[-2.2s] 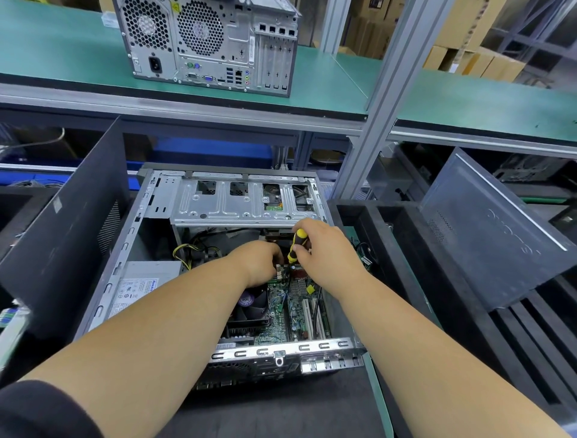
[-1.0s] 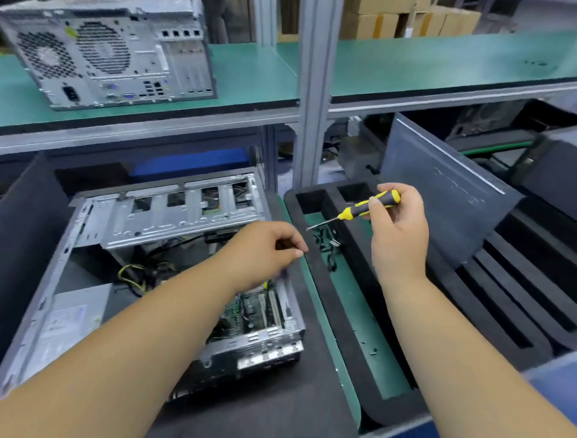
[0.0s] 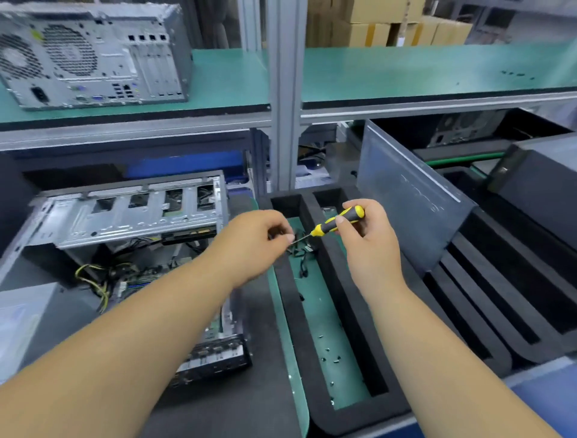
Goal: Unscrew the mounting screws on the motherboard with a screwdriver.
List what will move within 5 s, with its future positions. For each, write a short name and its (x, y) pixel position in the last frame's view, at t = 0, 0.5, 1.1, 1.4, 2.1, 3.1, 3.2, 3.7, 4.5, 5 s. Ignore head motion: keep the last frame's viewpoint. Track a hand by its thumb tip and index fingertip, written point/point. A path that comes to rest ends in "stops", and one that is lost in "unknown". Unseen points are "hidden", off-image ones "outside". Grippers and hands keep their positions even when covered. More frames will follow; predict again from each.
yellow and black screwdriver: (326, 227) (209, 231) (208, 253) (209, 252) (210, 253) (210, 254) (208, 253) (206, 253) (212, 247) (207, 249)
left hand: (290, 235)/(292, 238) (181, 264)/(189, 268) (202, 278)/(217, 272) (203, 280)/(227, 272) (198, 275)/(214, 277) (206, 284)/(232, 271) (205, 284)/(232, 271) (217, 265)/(219, 264) (219, 260)/(215, 258) (215, 263)/(204, 256)
right hand: (342, 219)/(342, 211) (218, 220)/(214, 212) (210, 251)/(202, 241) (211, 249)/(205, 240) (214, 248)/(206, 243) (205, 250)/(210, 239) (193, 247)/(213, 238) (197, 242)/(200, 231) (200, 246)/(193, 233) (195, 243)/(198, 237)

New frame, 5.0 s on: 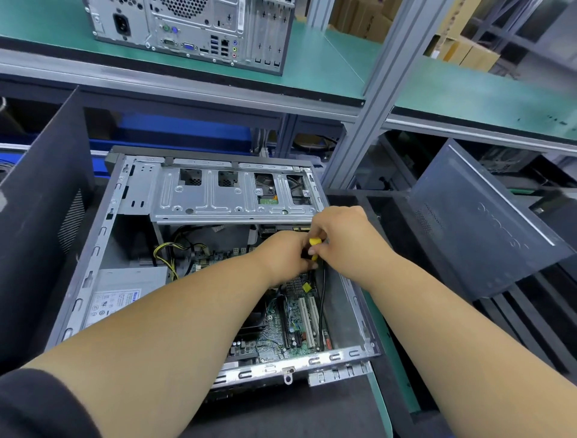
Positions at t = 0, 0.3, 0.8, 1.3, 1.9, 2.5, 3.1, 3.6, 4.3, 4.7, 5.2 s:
right hand: (307, 243)/(309, 237) (319, 244)/(303, 240) (315, 243)/(303, 234) (319, 239)/(304, 232) (322, 240)/(310, 241) (314, 247)/(307, 234) (307, 248)/(310, 231) (307, 247)/(306, 231) (303, 248)/(310, 238) (306, 246)/(308, 233) (314, 249)/(305, 237)

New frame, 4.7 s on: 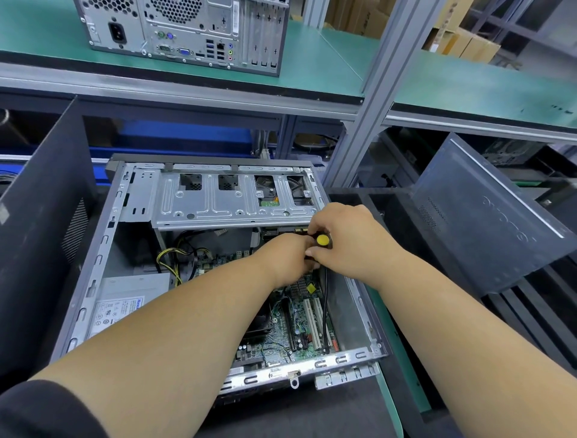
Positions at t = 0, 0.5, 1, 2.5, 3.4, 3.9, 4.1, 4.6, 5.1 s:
yellow and black screwdriver: (321, 246) (319, 248) (317, 251) (311, 261) (314, 255) (315, 245) (319, 241) (368, 235) (488, 241)
left hand: (314, 260)/(311, 261) (313, 263)/(308, 263) (316, 265)/(309, 267) (308, 272)/(303, 263) (295, 277)/(300, 268) (301, 276)/(301, 261) (305, 266)/(301, 258) (313, 250)/(309, 257) (398, 259)/(402, 264)
right hand: (309, 247)/(310, 234) (317, 250)/(307, 238) (321, 249)/(303, 243) (302, 249)/(299, 236) (315, 243)/(301, 236) (316, 233)/(307, 224) (324, 229)/(316, 219) (379, 222)/(382, 227) (518, 222)/(512, 230)

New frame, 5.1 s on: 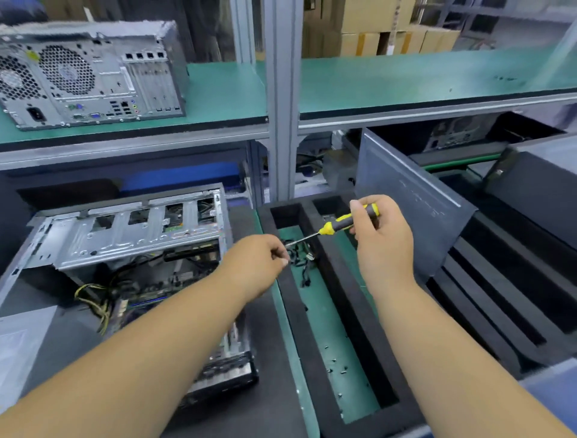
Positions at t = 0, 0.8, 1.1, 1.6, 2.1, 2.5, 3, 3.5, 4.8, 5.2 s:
yellow and black screwdriver: (336, 225) (359, 219) (332, 217) (206, 232) outside outside outside outside outside outside
left hand: (283, 258)/(286, 262) (348, 258)/(341, 263) (299, 245)/(299, 252) (133, 266)/(134, 271) outside outside outside outside outside/(1, 343) outside/(3, 343)
right hand: (357, 202)/(355, 210) (373, 204)/(374, 209) (350, 200)/(348, 209) (220, 220)/(220, 221) (13, 278)/(12, 284) outside outside outside outside outside

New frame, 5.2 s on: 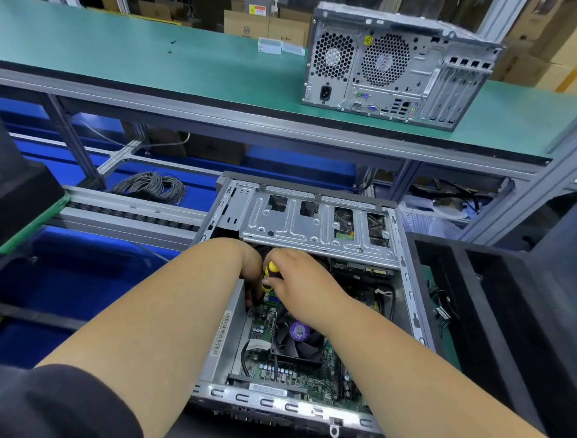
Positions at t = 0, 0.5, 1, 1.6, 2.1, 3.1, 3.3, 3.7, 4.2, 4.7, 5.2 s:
left hand: (257, 291)/(254, 297) (257, 296)/(255, 301) (255, 292)/(254, 297) (250, 278)/(247, 276) (250, 284)/(247, 284) (256, 285)/(251, 298) (257, 279)/(253, 290) (257, 277)/(259, 289) (256, 276)/(258, 286) (258, 278)/(257, 285) (261, 273)/(262, 284)
right hand: (264, 275)/(272, 269) (275, 274)/(263, 263) (267, 274)/(269, 265) (251, 267)/(270, 261) (265, 265)/(264, 254) (269, 265)/(265, 254) (268, 269)/(262, 259) (268, 269)/(266, 256) (266, 274)/(264, 260) (272, 266)/(260, 257) (268, 269)/(263, 256)

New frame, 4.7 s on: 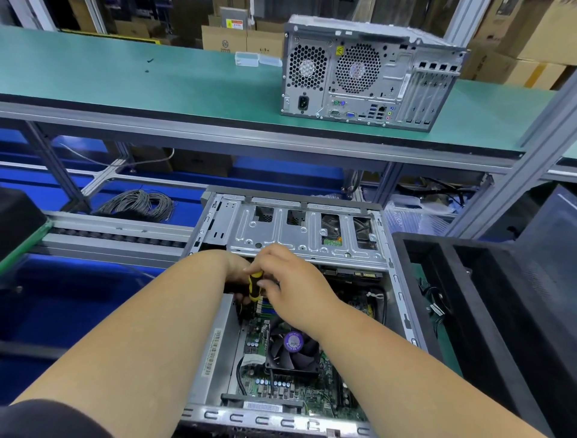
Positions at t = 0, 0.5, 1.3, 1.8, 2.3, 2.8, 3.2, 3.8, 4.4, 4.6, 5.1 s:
left hand: (249, 292)/(248, 300) (251, 287)/(253, 298) (251, 290)/(251, 299) (249, 290)/(248, 297) (252, 288)/(251, 293) (252, 284)/(253, 294) (252, 287)/(254, 297) (251, 286)/(254, 293) (245, 313)/(241, 304) stops
right hand: (261, 280)/(247, 271) (257, 283)/(251, 270) (255, 279)/(258, 271) (250, 285)/(247, 267) (267, 280)/(252, 269) (263, 276)/(256, 266) (250, 289)/(251, 264) (257, 285)/(255, 267) (252, 285)/(253, 271) (254, 283)/(256, 273) (257, 286)/(252, 273)

